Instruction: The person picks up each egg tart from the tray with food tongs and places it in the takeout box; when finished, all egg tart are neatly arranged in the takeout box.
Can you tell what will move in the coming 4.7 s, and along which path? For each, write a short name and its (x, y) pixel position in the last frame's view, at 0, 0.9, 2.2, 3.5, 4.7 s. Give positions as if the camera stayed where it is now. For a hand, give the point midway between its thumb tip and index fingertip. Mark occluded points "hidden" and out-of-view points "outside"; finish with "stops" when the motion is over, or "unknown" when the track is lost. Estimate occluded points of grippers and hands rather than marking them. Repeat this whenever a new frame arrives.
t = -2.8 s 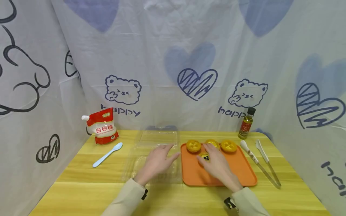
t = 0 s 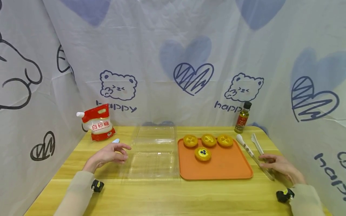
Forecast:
white food tongs: (257, 155) (258, 145) (244, 146) (240, 144) (213, 142)
yellow fruit egg tart: (225, 141) (225, 141) (225, 141) (223, 136) (195, 137)
right hand: (253, 159) (253, 150) (247, 148) (244, 145) (220, 144)

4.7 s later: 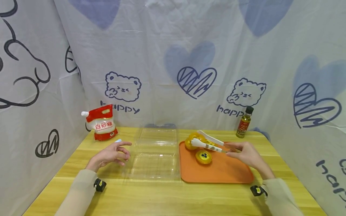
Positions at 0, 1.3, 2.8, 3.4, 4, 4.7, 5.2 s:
white food tongs: (215, 145) (188, 149) (166, 153) (162, 156) stops
yellow fruit egg tart: (197, 139) (170, 145) (149, 153) (145, 158) stops
right hand: (221, 147) (196, 151) (175, 152) (170, 154) stops

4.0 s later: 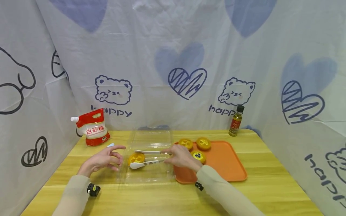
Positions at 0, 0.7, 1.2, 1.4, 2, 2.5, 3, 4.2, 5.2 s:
white food tongs: (154, 157) (155, 156) (155, 156) (155, 156) (157, 154) (163, 152) (171, 150) (193, 147) (209, 151)
right hand: (162, 155) (163, 153) (163, 153) (164, 153) (166, 152) (172, 151) (180, 149) (200, 146) (215, 151)

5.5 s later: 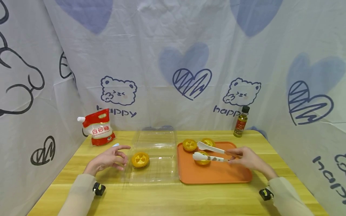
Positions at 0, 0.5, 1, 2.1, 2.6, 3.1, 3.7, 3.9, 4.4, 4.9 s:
white food tongs: (216, 155) (221, 157) (222, 159) (215, 153) (203, 153) (192, 155) (183, 158) (181, 160) (172, 164) (168, 166)
blueberry egg tart: (202, 158) (202, 158) (202, 158) (193, 151) (181, 150) (169, 155) (162, 161) (160, 163) (153, 169) (148, 172)
right hand: (222, 154) (226, 156) (229, 157) (222, 153) (211, 152) (201, 153) (192, 156) (189, 157) (182, 160) (177, 161)

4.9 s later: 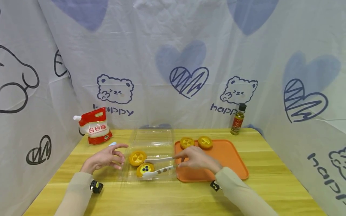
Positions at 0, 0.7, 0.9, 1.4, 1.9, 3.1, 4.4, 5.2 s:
white food tongs: (165, 164) (167, 162) (169, 163) (168, 164) (165, 164) (167, 162) (189, 153) (201, 150)
right hand: (174, 159) (177, 157) (178, 157) (178, 157) (175, 158) (177, 157) (196, 152) (209, 150)

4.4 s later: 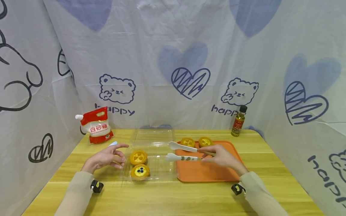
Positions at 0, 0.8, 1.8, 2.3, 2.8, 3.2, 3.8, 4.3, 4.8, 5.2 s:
white food tongs: (189, 154) (202, 150) (218, 148) (223, 147) (225, 145) (224, 146) (223, 145) (221, 143) (213, 143) (207, 145)
yellow fruit egg tart: (205, 142) (205, 142) (205, 142) (205, 142) (205, 142) (205, 142) (206, 142) (202, 140) (194, 140) (188, 142)
right hand: (197, 153) (209, 150) (224, 150) (228, 148) (229, 145) (227, 145) (227, 146) (225, 145) (219, 145) (213, 146)

